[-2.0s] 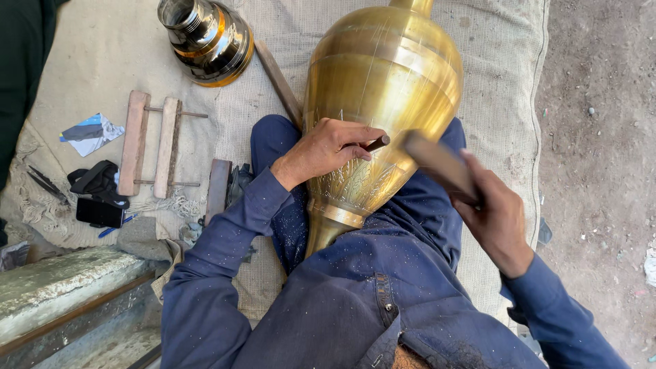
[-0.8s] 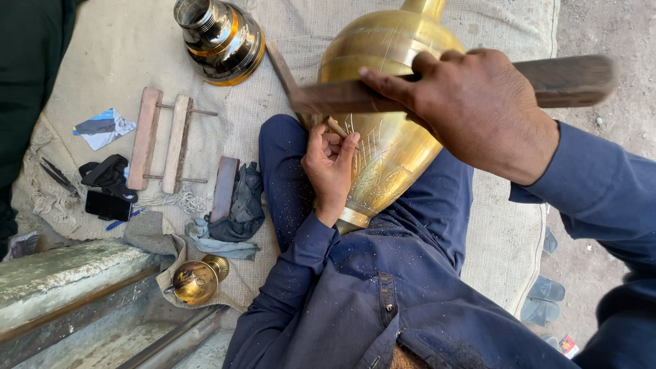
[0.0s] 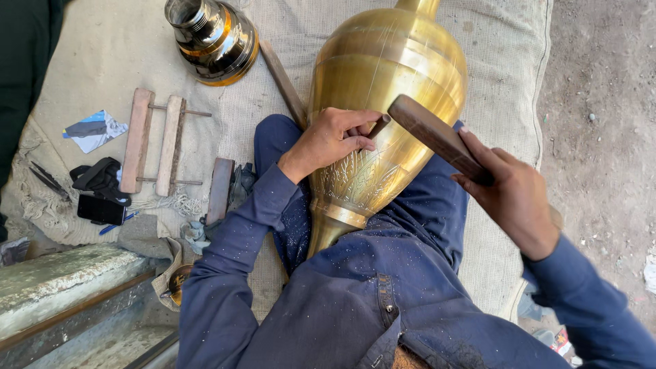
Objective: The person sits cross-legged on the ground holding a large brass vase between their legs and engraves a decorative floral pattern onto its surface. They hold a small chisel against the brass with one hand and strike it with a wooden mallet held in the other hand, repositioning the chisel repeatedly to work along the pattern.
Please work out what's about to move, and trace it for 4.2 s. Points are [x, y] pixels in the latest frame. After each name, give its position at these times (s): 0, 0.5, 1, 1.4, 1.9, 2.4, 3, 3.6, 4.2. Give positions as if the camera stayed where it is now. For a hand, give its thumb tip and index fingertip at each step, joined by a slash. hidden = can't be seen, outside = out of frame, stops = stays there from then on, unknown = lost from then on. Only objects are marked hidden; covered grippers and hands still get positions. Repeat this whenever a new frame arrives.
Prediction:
small metal chisel: [376, 129] [380, 138] [334, 121] [330, 124] [348, 118] [374, 123] [375, 126] [346, 136] hidden
flat wooden mallet stick: [472, 162] [476, 157] [480, 138] [398, 76] [486, 97] [490, 147] [481, 137] [480, 144] [487, 139]
left hand: [373, 148]/[383, 117] [374, 151]/[392, 128] [350, 126]/[335, 110] [348, 128]/[331, 117] [359, 129]/[349, 106] [372, 140]/[380, 109] [374, 141]/[382, 113] [359, 141]/[346, 123] [357, 150]/[336, 137]
right hand: [454, 181]/[463, 130] [459, 178]/[487, 134] [452, 148]/[446, 103] [390, 104]/[374, 36] [440, 122]/[414, 73] [469, 172]/[472, 120] [457, 163]/[485, 105] [453, 158]/[445, 111] [444, 143]/[391, 110]

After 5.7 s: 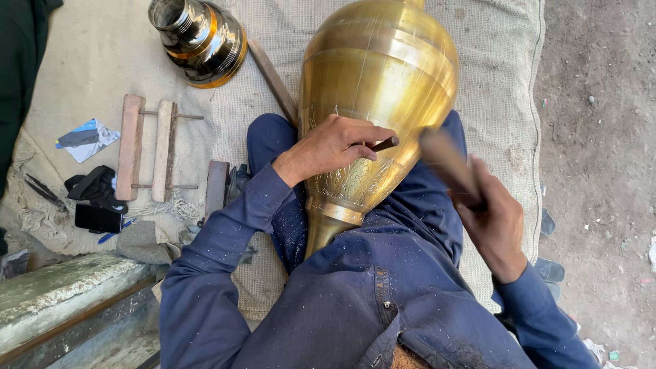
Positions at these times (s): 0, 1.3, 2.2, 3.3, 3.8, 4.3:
small metal chisel: [382, 145] [330, 133] [376, 131] [338, 119] [327, 126] [345, 118]
flat wooden mallet stick: [463, 180] [438, 105] [475, 153] [478, 134] [409, 85] [494, 106]
left hand: [376, 157]/[397, 134] [349, 138]/[330, 126] [374, 148]/[385, 116] [354, 127]/[340, 103] [346, 130]/[324, 113] [357, 129]/[343, 104]
right hand: [451, 201]/[473, 161] [416, 123]/[384, 72] [459, 178]/[469, 126] [454, 150]/[456, 100] [406, 110]/[379, 50] [447, 127]/[422, 74]

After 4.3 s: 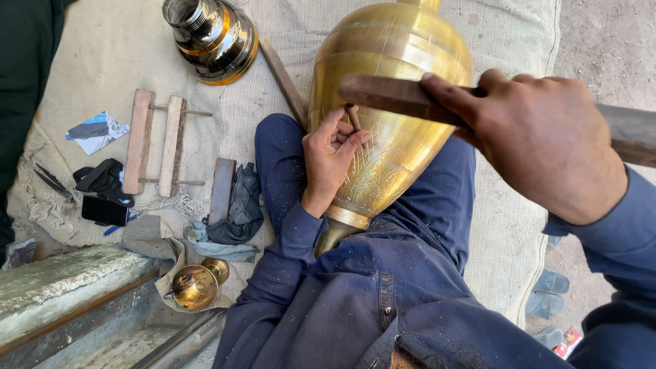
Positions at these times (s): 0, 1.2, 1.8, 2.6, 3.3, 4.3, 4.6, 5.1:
small metal chisel: [355, 121] [388, 134] [341, 119] [361, 116] [386, 130] [359, 115] [350, 141] [347, 140]
flat wooden mallet stick: [507, 115] [483, 153] [476, 135] [506, 112] [492, 158] [489, 135] [485, 136] [477, 136]
left hand: [366, 132]/[353, 106] [383, 148]/[401, 121] [358, 126]/[342, 105] [369, 128]/[361, 99] [380, 142]/[399, 119] [367, 129]/[359, 101] [365, 149]/[349, 130] [363, 145]/[343, 130]
right hand: [458, 134]/[435, 79] [463, 176]/[493, 130] [453, 144]/[450, 98] [452, 129]/[438, 74] [468, 178]/[520, 138] [464, 154]/[468, 96] [449, 140]/[442, 92] [440, 141]/[398, 102]

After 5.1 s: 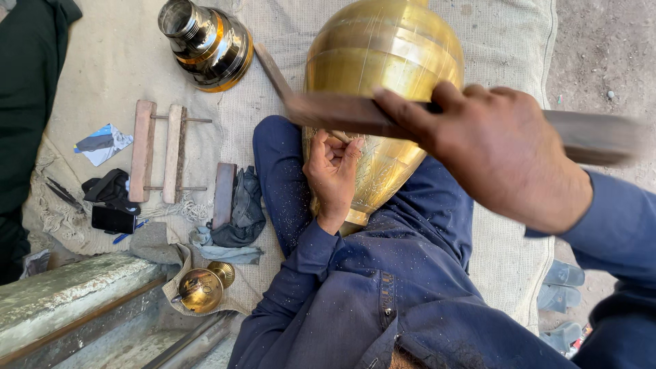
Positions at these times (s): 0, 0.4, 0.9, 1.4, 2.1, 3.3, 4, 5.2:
small metal chisel: [342, 137] [362, 128] [387, 137] [385, 132] [340, 127] [382, 124] [390, 132] [340, 121]
flat wooden mallet stick: [466, 124] [490, 136] [489, 146] [487, 159] [480, 129] [484, 145] [497, 145] [474, 104]
left hand: [359, 142]/[337, 128] [370, 142]/[360, 115] [381, 151]/[398, 122] [383, 145]/[391, 117] [355, 133]/[338, 116] [380, 143]/[387, 109] [383, 147]/[400, 119] [357, 128]/[336, 110]
right hand: [431, 132]/[386, 95] [452, 162]/[441, 102] [463, 178]/[511, 129] [465, 180]/[475, 132] [446, 143]/[437, 92] [465, 178]/[475, 114] [462, 176]/[496, 133] [436, 104]/[387, 69]

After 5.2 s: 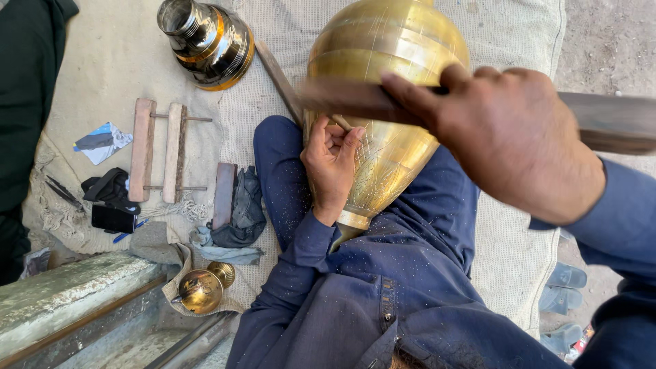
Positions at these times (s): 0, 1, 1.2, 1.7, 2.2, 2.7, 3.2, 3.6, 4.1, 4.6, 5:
small metal chisel: [341, 123] [390, 130] [390, 131] [343, 112] [337, 118] [356, 108] [376, 112] [380, 116] [358, 129] [349, 134] [365, 127]
flat wooden mallet stick: [480, 110] [475, 159] [491, 151] [502, 137] [488, 92] [474, 92] [501, 145] [485, 139] [479, 147] [442, 112] [486, 118]
left hand: [358, 130]/[338, 111] [384, 143]/[405, 114] [382, 145]/[403, 118] [357, 118]/[339, 96] [355, 121]/[332, 106] [368, 120]/[353, 88] [376, 128]/[385, 95] [378, 130]/[387, 99] [370, 138]/[355, 116] [365, 140]/[347, 121] [375, 140]/[365, 112]
right hand: [440, 109]/[391, 72] [463, 186]/[491, 142] [457, 175]/[484, 146] [465, 148]/[460, 100] [430, 97]/[370, 57] [442, 119]/[431, 50] [473, 165]/[484, 111] [462, 162]/[498, 109] [458, 163]/[468, 109] [432, 142]/[419, 76] [456, 145]/[446, 82]

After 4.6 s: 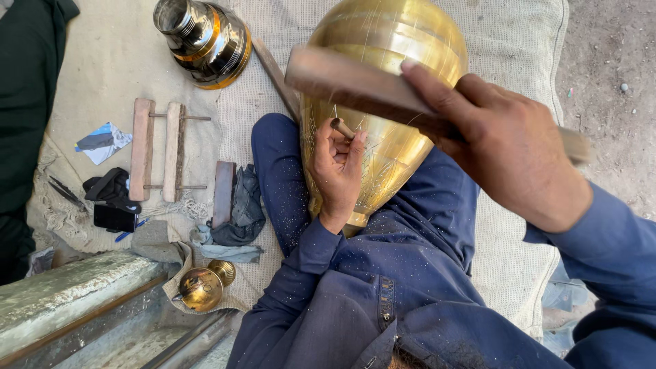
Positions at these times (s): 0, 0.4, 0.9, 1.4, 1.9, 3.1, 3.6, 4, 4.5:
small metal chisel: [345, 131] [362, 124] [396, 133] [396, 130] [301, 107] [354, 122] [386, 122] [394, 133] [371, 109]
flat wooden mallet stick: [436, 108] [481, 114] [498, 151] [485, 159] [488, 156] [477, 103] [512, 166] [479, 168] [483, 145]
left hand: [362, 137]/[343, 118] [372, 137]/[361, 109] [387, 145]/[409, 118] [389, 144]/[404, 116] [320, 111]/[300, 93] [368, 133]/[347, 100] [384, 139]/[393, 102] [387, 147]/[411, 119] [377, 124]/[376, 92]
right hand: [426, 138]/[412, 71] [451, 141]/[440, 77] [471, 184]/[521, 135] [466, 190]/[491, 138] [459, 168]/[462, 117] [441, 130]/[420, 63] [478, 184]/[488, 122] [461, 190]/[499, 148] [469, 172]/[499, 125]

